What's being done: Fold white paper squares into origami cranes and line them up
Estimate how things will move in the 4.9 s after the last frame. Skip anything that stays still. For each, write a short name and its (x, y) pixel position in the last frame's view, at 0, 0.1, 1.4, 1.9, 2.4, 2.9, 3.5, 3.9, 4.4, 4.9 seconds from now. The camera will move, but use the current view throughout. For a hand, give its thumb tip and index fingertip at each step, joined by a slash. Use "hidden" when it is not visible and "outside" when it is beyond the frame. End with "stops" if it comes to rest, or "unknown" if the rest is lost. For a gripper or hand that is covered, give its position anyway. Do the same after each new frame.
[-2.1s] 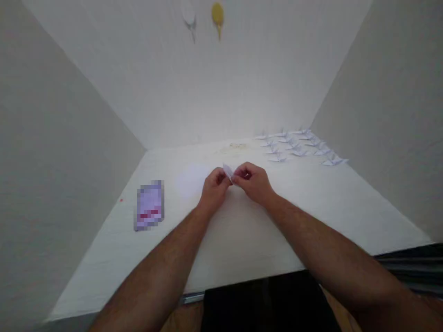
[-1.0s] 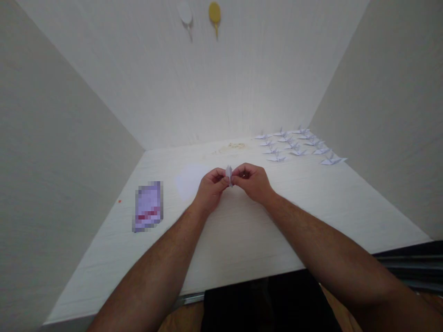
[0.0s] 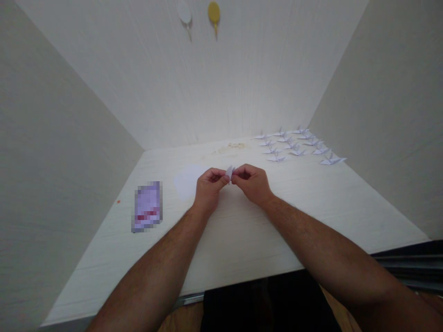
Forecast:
partly folded white paper crane: (230, 174) (230, 174) (230, 175) (229, 176) (230, 178) (229, 177) (226, 176) (226, 173) (224, 170) (220, 171)
right hand: (231, 177)/(233, 178) (231, 177)/(233, 178) (232, 180)/(234, 182) (231, 179)/(234, 180) (231, 181)/(235, 180) (232, 183)/(233, 179) (231, 190)/(230, 179) (227, 184)/(232, 185) stops

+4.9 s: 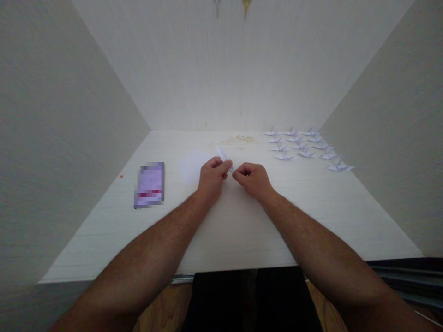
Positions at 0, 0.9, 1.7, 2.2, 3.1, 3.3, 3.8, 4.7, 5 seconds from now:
partly folded white paper crane: (226, 160) (228, 162) (232, 164) (232, 167) (237, 169) (237, 167) (238, 167) (238, 170) (239, 172)
left hand: (233, 161)/(225, 168) (234, 163)/(225, 171) (237, 165)/(230, 170) (236, 164)/(229, 169) (238, 170)/(232, 166) (238, 171)/(232, 167) (238, 173)/(233, 169) stops
right hand: (234, 174)/(237, 179) (238, 169)/(238, 174) (234, 171)/(238, 175) (234, 174)/(239, 177) (237, 169)/(243, 166) (238, 169)/(242, 164) (237, 172)/(243, 170) stops

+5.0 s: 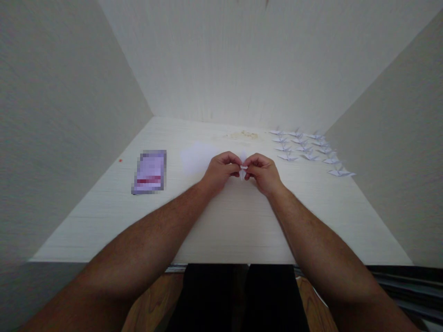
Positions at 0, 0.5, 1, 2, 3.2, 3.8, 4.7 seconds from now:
left hand: (242, 168)/(240, 165) (243, 168)/(239, 165) (244, 165)/(239, 165) (242, 165)/(237, 161) (243, 163)/(236, 159) (244, 164)/(235, 154) (244, 165)/(237, 158)

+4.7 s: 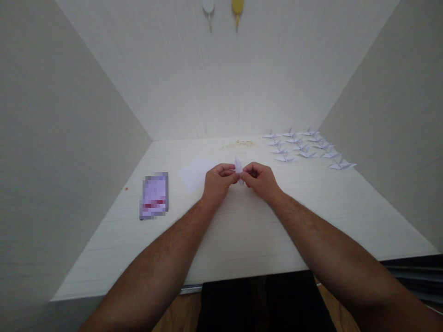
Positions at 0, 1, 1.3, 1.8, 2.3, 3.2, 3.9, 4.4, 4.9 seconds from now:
partly folded white paper crane: (239, 170) (240, 169) (239, 169) (242, 169) (242, 170) (241, 178) (242, 179) (241, 174) (241, 174)
left hand: (243, 175)/(235, 169) (245, 174)/(238, 175) (242, 173)/(237, 176) (242, 171)/(241, 173) (243, 174)/(236, 171) (240, 177)/(237, 174) (240, 176)/(237, 176) (244, 177)/(236, 170) (244, 176)/(241, 179)

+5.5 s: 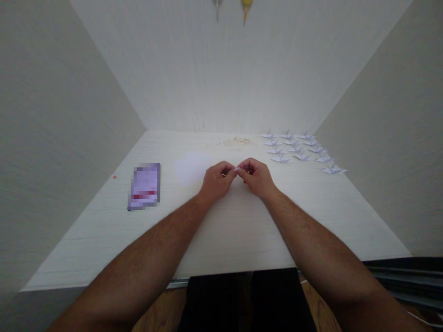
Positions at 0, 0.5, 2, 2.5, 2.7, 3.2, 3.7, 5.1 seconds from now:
right hand: (235, 169)/(239, 171) (238, 167)/(241, 168) (236, 170)/(238, 171) (237, 170)/(238, 171) (239, 169)/(239, 169) (239, 168)/(239, 166) (236, 172)/(238, 171) (242, 175)/(238, 175)

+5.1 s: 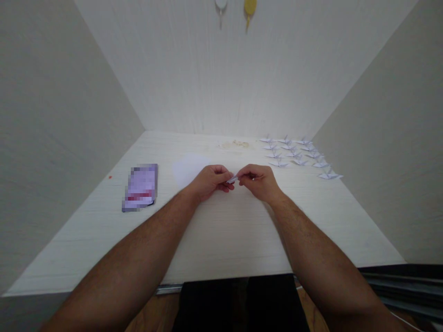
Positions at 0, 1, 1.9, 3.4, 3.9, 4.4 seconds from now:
right hand: (241, 178)/(236, 178) (239, 176)/(240, 175) (238, 179)/(237, 171) (240, 176)/(235, 164) (237, 175)/(237, 176) (233, 175)/(239, 175)

